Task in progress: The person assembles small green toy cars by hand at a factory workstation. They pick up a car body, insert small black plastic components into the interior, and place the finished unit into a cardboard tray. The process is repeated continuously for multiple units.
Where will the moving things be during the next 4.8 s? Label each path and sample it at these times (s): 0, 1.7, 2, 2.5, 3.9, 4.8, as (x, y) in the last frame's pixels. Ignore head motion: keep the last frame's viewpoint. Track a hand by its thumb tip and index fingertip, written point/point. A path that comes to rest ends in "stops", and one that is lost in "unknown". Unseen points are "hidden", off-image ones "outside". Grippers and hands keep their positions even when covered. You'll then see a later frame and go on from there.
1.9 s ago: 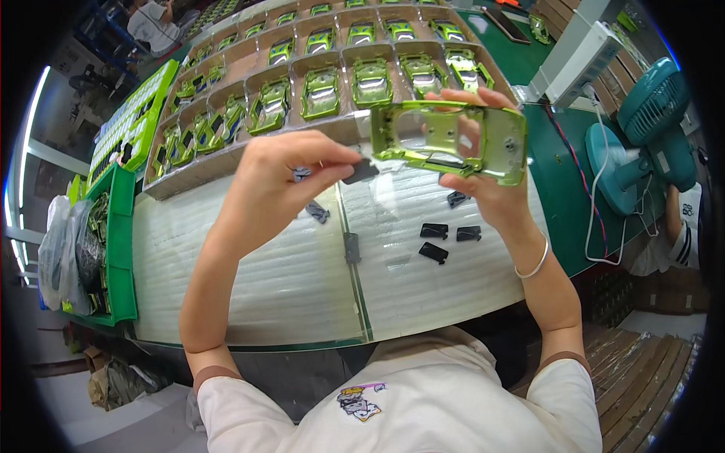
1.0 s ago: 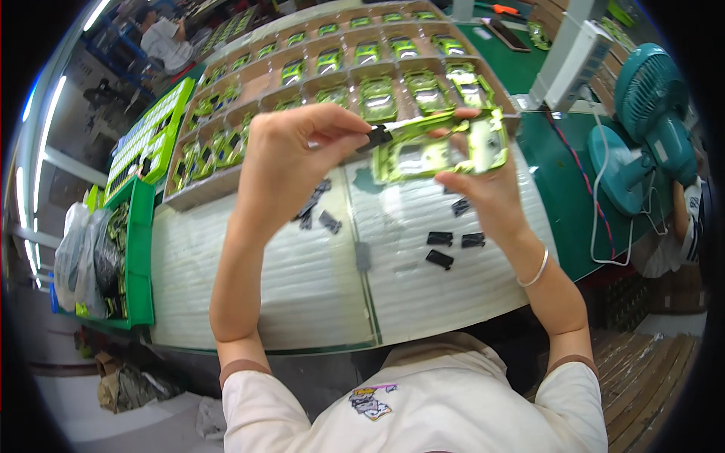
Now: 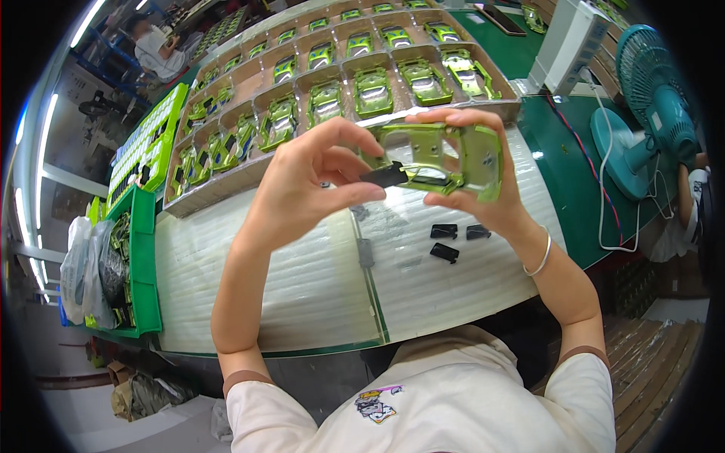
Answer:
green toy car body: (436, 161) (430, 143) (414, 170) (417, 172) (452, 125) (420, 171)
small dark plastic insert: (385, 176) (342, 195) stops
small dark plastic insert: hidden (334, 149) (396, 148) (409, 154) hidden hidden
small black plastic insert: (443, 231) (443, 231) (443, 231) (443, 231) (434, 207) (409, 157)
left hand: (380, 190)/(377, 162) (325, 155)/(322, 153) (386, 166)/(377, 156) (393, 166)/(389, 156) (421, 204)/(419, 205) (392, 166)/(390, 155)
right hand: (422, 205)/(450, 123) (429, 168)/(443, 111) (416, 193)/(417, 135) (412, 200)/(417, 138) (446, 143)/(458, 93) (417, 201)/(419, 133)

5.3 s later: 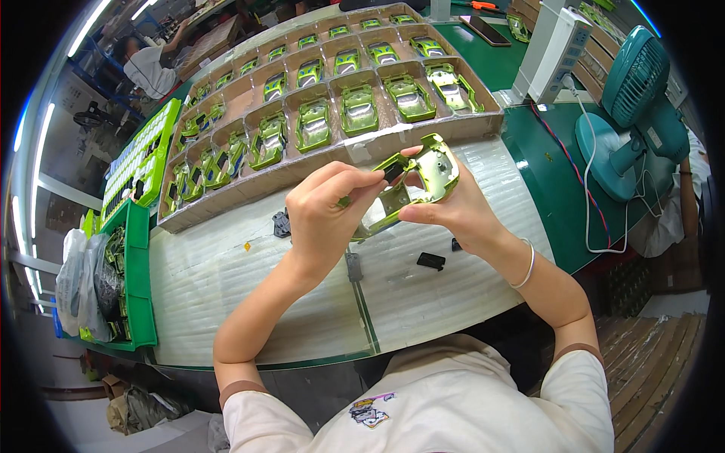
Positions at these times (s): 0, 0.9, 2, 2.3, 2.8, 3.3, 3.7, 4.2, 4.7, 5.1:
green toy car body: (402, 188) (429, 139) (506, 179) (501, 182) (495, 186) stops
green toy car body: (275, 86) (275, 86) (275, 86) (275, 86) (274, 79) (466, 98) (500, 97) (505, 145) (500, 193) (501, 193)
small black plastic insert: (393, 172) (414, 239) (412, 241) (412, 241) (412, 241) (412, 241) (412, 241) (412, 241) hidden hidden
small black plastic insert: (441, 191) (441, 191) (441, 191) (441, 191) (441, 191) (441, 191) (443, 193) (460, 166) (482, 215) (493, 219)
left hand: (379, 184)/(378, 173) (403, 237)/(405, 230) (209, 127)/(186, 120) (218, 117)/(193, 116) (282, 90)/(249, 85) (436, 141)/(461, 99) (438, 196)/(439, 187) (444, 167)/(454, 154) (456, 211)/(469, 201) (459, 233)/(491, 212)
right hand: (395, 216)/(405, 156) (431, 174)/(441, 97) (521, 158)/(510, 146) (516, 167)/(516, 145) (551, 147)/(550, 124) (476, 120)/(458, 105) (497, 120)/(512, 73) (474, 188)/(512, 117) (485, 244)/(513, 170) (486, 243)/(512, 169)

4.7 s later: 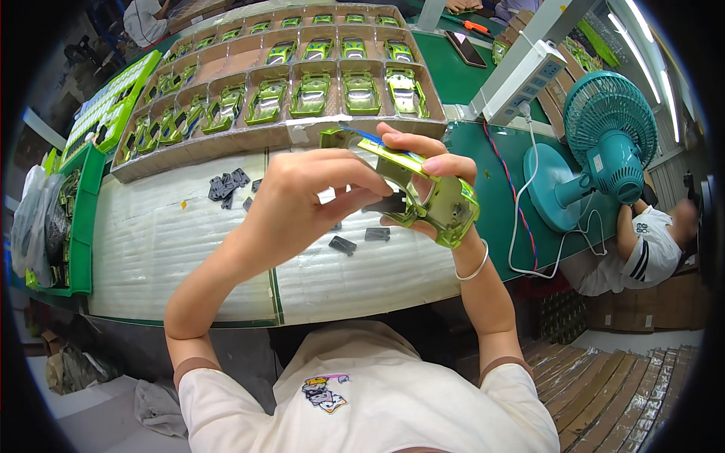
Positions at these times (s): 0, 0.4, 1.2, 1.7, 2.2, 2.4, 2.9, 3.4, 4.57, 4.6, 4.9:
green toy car body: (402, 183) (404, 184) (403, 198) (406, 199) (403, 200) (397, 200) (409, 204) (407, 217) stops
small black plastic insert: (387, 204) (397, 209) (399, 223) (407, 228) (403, 229) (402, 229) (411, 235) (414, 247) (417, 254) stops
left hand: (364, 197)/(377, 189) (364, 217)/(396, 202) (368, 233)/(391, 222) (382, 233)/(399, 216) (379, 232)/(394, 226) (380, 240)/(389, 227) (384, 242)/(405, 224) (372, 260)/(404, 239) (381, 263)/(402, 248) (382, 261)/(403, 248) (387, 263)/(395, 251)
right hand: (386, 231)/(421, 166) (387, 230)/(420, 164) (391, 234)/(405, 173) (388, 253)/(412, 167) (384, 250)/(403, 169) (381, 250)/(402, 166) (391, 262)/(419, 166) (390, 271)/(416, 180) (386, 270)/(415, 184) (387, 270)/(415, 186) (385, 270)/(410, 182)

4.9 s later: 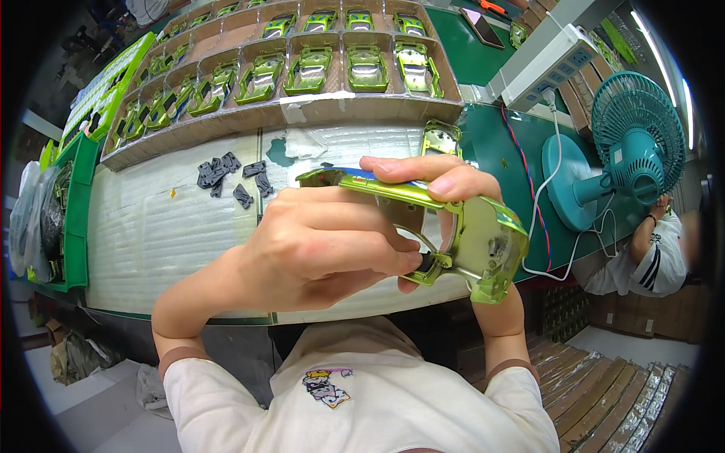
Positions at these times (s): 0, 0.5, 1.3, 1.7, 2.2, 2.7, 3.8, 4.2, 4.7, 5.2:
green toy car body: (421, 228) (427, 232) (449, 220) (460, 235) (455, 232) (145, 158) (123, 210) stops
green toy car body: (280, 25) (280, 25) (280, 25) (280, 25) (280, 25) (280, 25) (274, 22) (442, 89) (477, 109) (406, 179)
small black plastic insert: hidden hidden hidden hidden hidden (377, 193) (377, 193) (377, 193) (380, 195) (400, 210)
left hand: (389, 272)/(399, 261) (405, 221)/(405, 157) (404, 258)/(417, 184) (408, 270)/(421, 197) (411, 266)/(420, 196) (138, 189)/(120, 149) (284, 19)/(254, 14) (401, 116)/(431, 71) (373, 203)/(373, 193) (377, 199)/(387, 190)
right hand: (386, 284)/(423, 182) (415, 216)/(404, 126) (395, 214)/(431, 181) (411, 227)/(440, 196) (422, 212)/(447, 190) (392, 152)/(403, 111) (413, 138)/(412, 120) (449, 120)/(414, 91) (466, 130)/(498, 77) (376, 218)/(398, 151)

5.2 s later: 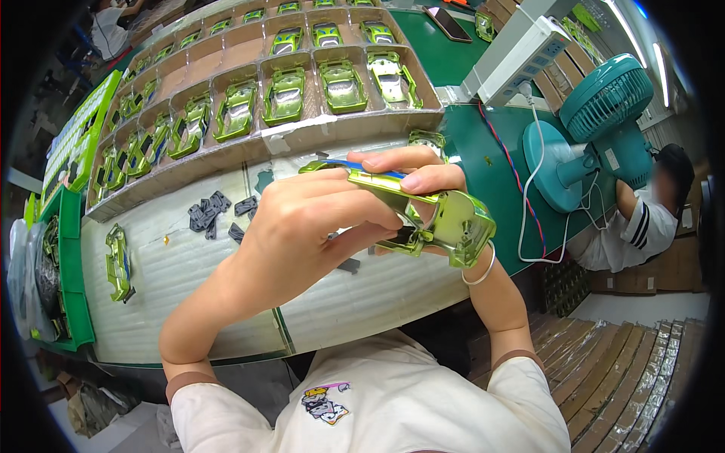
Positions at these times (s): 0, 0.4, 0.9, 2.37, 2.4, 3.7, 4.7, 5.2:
green toy car body: (406, 208) (409, 207) (410, 215) (424, 205) (425, 204) (425, 236) (433, 233) (439, 235)
small black plastic insert: (402, 236) (404, 238) (411, 240) (425, 239) (425, 240) (430, 267) hidden hidden
left hand: (378, 228)/(388, 219) (379, 234)/(397, 220) (379, 245)/(398, 229) (392, 253)/(406, 220) (390, 255)/(402, 220) (390, 274)/(419, 256) (405, 253)/(400, 185) (416, 280)/(416, 210)
right hand: (380, 247)/(395, 183) (394, 244)/(412, 186) (400, 249)/(418, 191) (415, 285)/(448, 145) (422, 286)/(452, 132) (404, 279)/(437, 215) (413, 219)/(417, 204) (418, 213)/(436, 207)

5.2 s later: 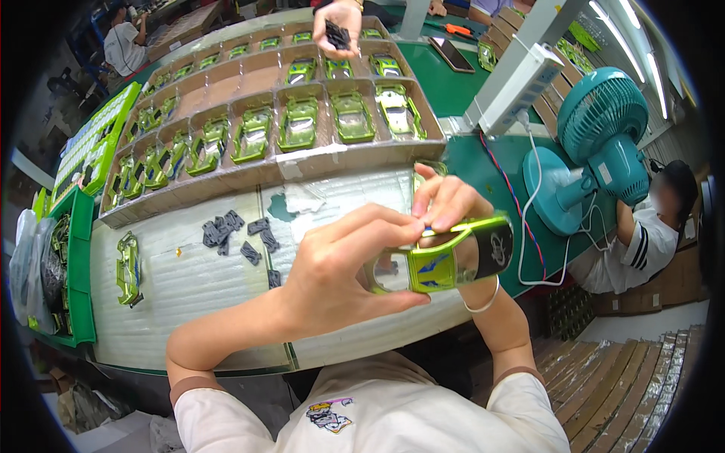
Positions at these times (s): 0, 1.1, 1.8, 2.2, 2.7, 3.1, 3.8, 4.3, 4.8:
green toy car body: (439, 257) (466, 178) (489, 287) (467, 299) (443, 301) (402, 278) (387, 277) (387, 282) (393, 286)
small black plastic insert: hidden (386, 268) (386, 268) (386, 268) (376, 248) (371, 240) (394, 265) (384, 270) (390, 265)
handful of black plastic inserts: hidden (333, 75) (390, 215) (384, 206) (378, 199) stops
left hand: (417, 298)/(417, 233) (309, 71)/(328, 56) (399, 210)/(403, 199) (384, 216)/(393, 199) (369, 248)/(369, 243) (360, 233)/(365, 234) (371, 264)/(373, 255) (366, 268)/(370, 257) (371, 276)/(374, 268)
right hand: (420, 236)/(436, 231) (466, 178)/(472, 159) (497, 270)/(473, 258) (463, 285)/(441, 257) (447, 280)/(446, 253) (426, 282)/(423, 243) (368, 302)/(398, 252) (359, 309)/(395, 261) (362, 316)/(398, 258)

